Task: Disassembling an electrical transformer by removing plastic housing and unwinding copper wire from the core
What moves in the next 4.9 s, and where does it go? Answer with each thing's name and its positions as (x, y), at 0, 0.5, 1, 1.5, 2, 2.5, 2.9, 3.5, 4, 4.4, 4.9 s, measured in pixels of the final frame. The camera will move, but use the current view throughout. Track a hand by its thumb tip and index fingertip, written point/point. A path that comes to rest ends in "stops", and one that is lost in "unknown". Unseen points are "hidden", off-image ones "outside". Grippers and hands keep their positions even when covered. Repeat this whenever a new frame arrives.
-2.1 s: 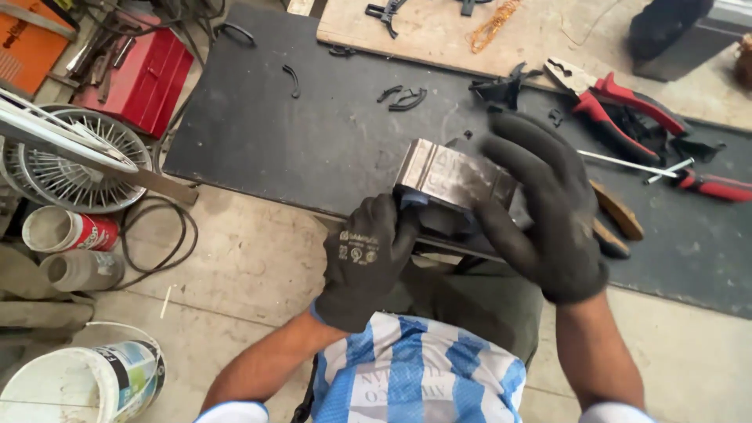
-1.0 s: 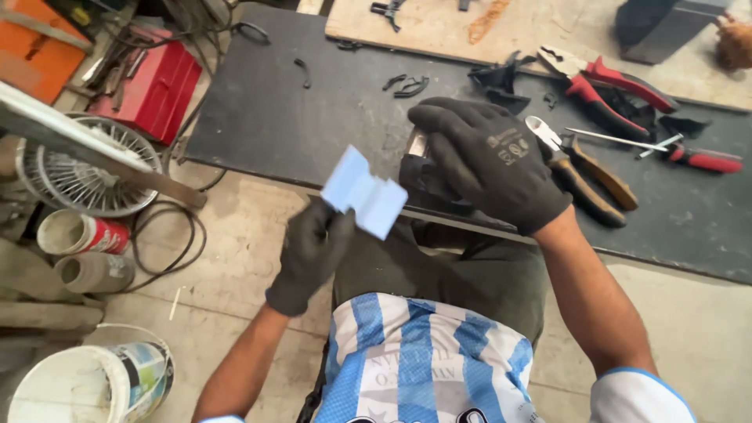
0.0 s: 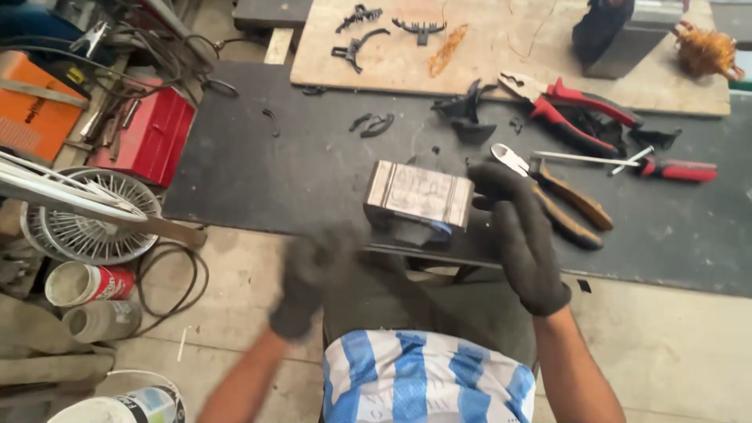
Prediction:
blue insulation paper: (441, 229) (441, 227) (439, 235) (442, 230) (443, 227) (441, 227) (441, 227) (439, 233) (444, 223) (436, 252) (341, 28)
left hand: (350, 196)/(352, 199) (462, 242)/(452, 248) (436, 246)/(439, 256) (433, 252)/(423, 244) (443, 252)/(429, 251) (445, 252)/(426, 250) (460, 264)/(448, 246) (457, 240)/(438, 263) (459, 247)/(441, 254) (440, 282)/(426, 276) (315, 47)/(301, 58)
right hand: (501, 204)/(484, 167) (481, 228)/(474, 185) (471, 242)/(463, 204) (468, 240)/(464, 208) (465, 238)/(464, 210) (465, 237)/(465, 206) (461, 242)/(465, 208) (456, 245)/(463, 208) (451, 237)/(470, 205) (452, 237)/(469, 205) (465, 239)/(469, 208)

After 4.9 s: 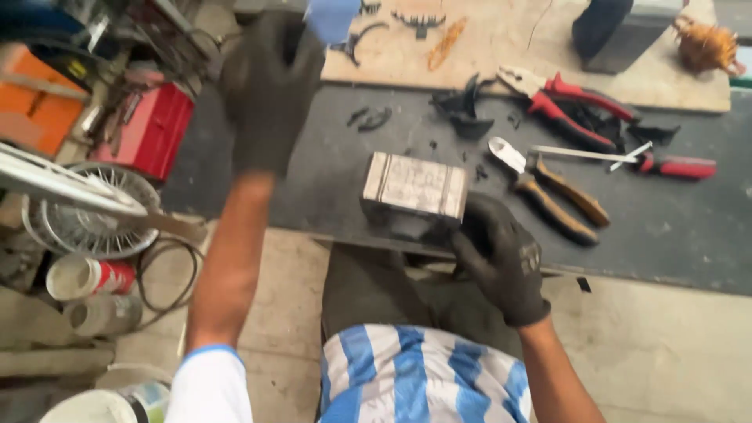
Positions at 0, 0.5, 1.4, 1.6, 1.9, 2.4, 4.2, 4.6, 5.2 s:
laminated steel core: (414, 194) (412, 191) (412, 199) (410, 205) (399, 208) (400, 203) (401, 194) (398, 185) (382, 191)
blue insulation paper: (333, 18) outside hidden hidden hidden hidden hidden hidden hidden
curved black plastic insert: hidden hidden hidden hidden hidden (423, 197) (444, 196) (583, 196) (491, 137)
left hand: (308, 39)/(294, 50) (334, 167)/(323, 175) (414, 222)/(409, 265) (400, 234)/(412, 242) (364, 214)/(379, 243) (361, 213)/(382, 201) (418, 230)/(374, 157) (415, 230)/(375, 161) (363, 215)/(361, 184)
right hand: (459, 232)/(463, 200) (459, 229)/(471, 174) (445, 223)/(458, 174) (425, 231)/(452, 184) (459, 215)/(446, 197) (429, 172)/(444, 201) (438, 170)/(455, 199) (591, 178)/(566, 185) (395, 202)/(390, 147)

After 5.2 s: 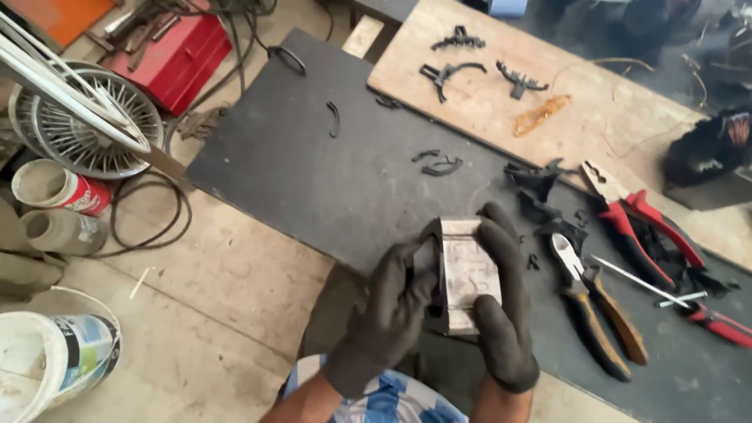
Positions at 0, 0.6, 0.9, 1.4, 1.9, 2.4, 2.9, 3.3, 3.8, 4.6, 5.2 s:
laminated steel core: (465, 275) (462, 268) (466, 267) (466, 264) (464, 266) (467, 268) (462, 263) (449, 265) (419, 277) (415, 273) (453, 264)
curved black plastic insert: (423, 268) (428, 260) (432, 276) (423, 277) (422, 294) (430, 297) (283, 250) (349, 200) (349, 171) stops
left hand: (420, 276)/(426, 239) (393, 275)/(395, 240) (438, 256)/(434, 277) (423, 267)/(394, 285) (424, 305)/(421, 270) (427, 289)/(443, 273) (289, 249)/(299, 247) (346, 215)/(328, 187) (418, 298)/(390, 280) (399, 300)/(359, 240) (390, 287)/(398, 245)
right hand: (484, 301)/(484, 225) (480, 297)/(476, 231) (484, 294)/(478, 229) (486, 289)/(479, 227) (488, 292)/(478, 230) (496, 289)/(487, 229) (504, 274)/(487, 225) (493, 295)/(491, 260) (413, 343)/(455, 290) (485, 343)/(478, 300) (459, 299)/(463, 261)

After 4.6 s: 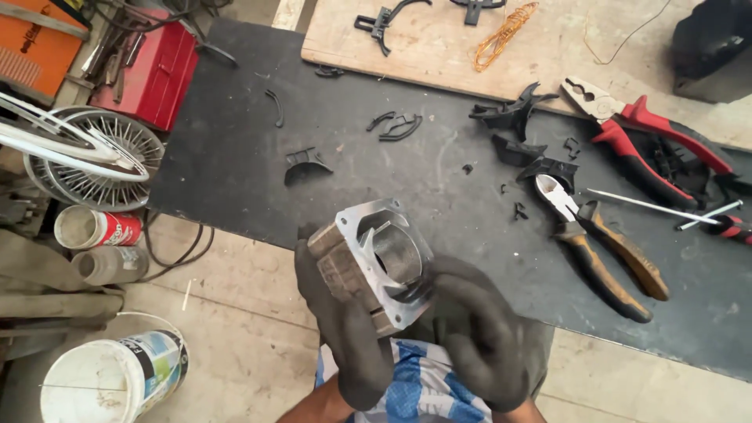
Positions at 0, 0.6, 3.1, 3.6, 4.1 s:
laminated steel core: (370, 266) (423, 242) outside outside outside
left hand: (352, 300)/(306, 242) (327, 293)/(325, 248) unknown
right hand: (451, 328)/(442, 282) (443, 274)/(446, 232) outside outside outside

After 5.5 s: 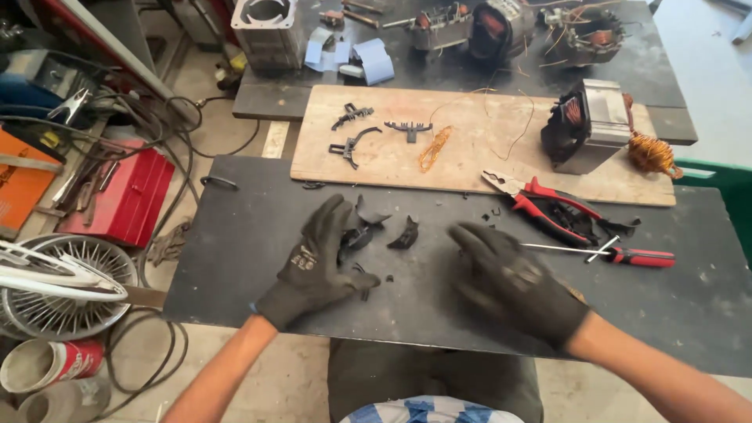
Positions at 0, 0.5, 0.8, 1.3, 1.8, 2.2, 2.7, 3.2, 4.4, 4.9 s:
brown-handled diagonal cutters: (576, 294) (543, 264) (565, 258) (554, 258) (583, 271) stops
red-handled combination pliers: (541, 203) (541, 203) (541, 203) (541, 203) (541, 203) (541, 203) (541, 203) (541, 203) (588, 182) (698, 266)
bunch of broken black plastic pieces: (367, 230) (386, 240) (386, 240) (373, 235) (369, 239) (381, 236) (399, 239) (397, 236) (414, 240) (486, 221)
left hand: (377, 284)/(349, 206) (475, 305)/(497, 226) (488, 271)/(486, 245) (364, 291)/(349, 206) (367, 258)/(348, 188) (371, 283)/(359, 207) (396, 305)/(383, 202) (392, 302)/(376, 205) (404, 280)/(396, 208) (548, 244)/(599, 217)
right hand: (460, 292)/(448, 228) (534, 287)/(536, 247) (558, 273)/(567, 241) (548, 277)/(553, 249) (419, 278)/(425, 226) (405, 278)/(410, 218) (429, 258)/(445, 205) (437, 241)/(477, 199) (622, 193)/(622, 175) (723, 284)/(722, 284)

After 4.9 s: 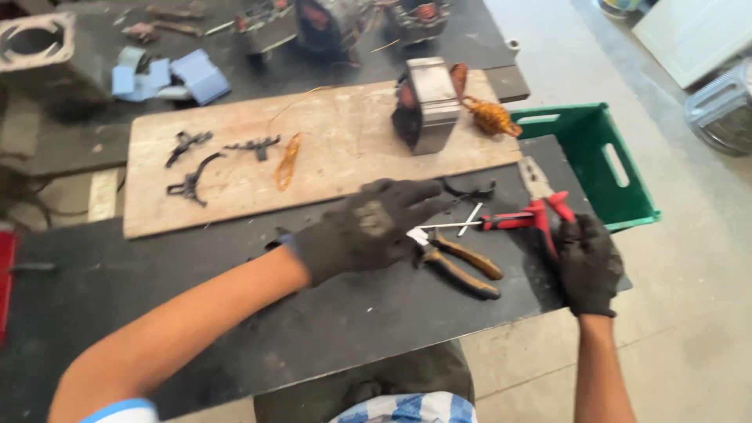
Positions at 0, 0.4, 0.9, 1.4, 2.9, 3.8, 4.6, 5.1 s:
red-handled combination pliers: (550, 211) (542, 211) (541, 213) (534, 196) (543, 217) stops
bunch of broken black plastic pieces: (277, 241) (277, 241) (277, 241) (277, 241) (259, 261) (190, 169) (173, 166) (173, 166)
handful of small black plastic scraps: (438, 194) (444, 190) (415, 198) (396, 205) hidden hidden hidden hidden
left hand: (410, 237)/(444, 200) (439, 206)/(452, 181) (409, 218)/(420, 203) (401, 209)/(394, 216) (309, 290)/(279, 217) (240, 192)/(201, 146) (269, 329)/(237, 251) (295, 276)/(277, 255)
right hand: (571, 222)/(572, 221) (568, 216)/(564, 216) (554, 219)/(563, 211) (517, 243)/(511, 210) (274, 215)/(280, 197) (273, 243)/(267, 208) (279, 226)/(275, 208) (309, 193)/(302, 186)

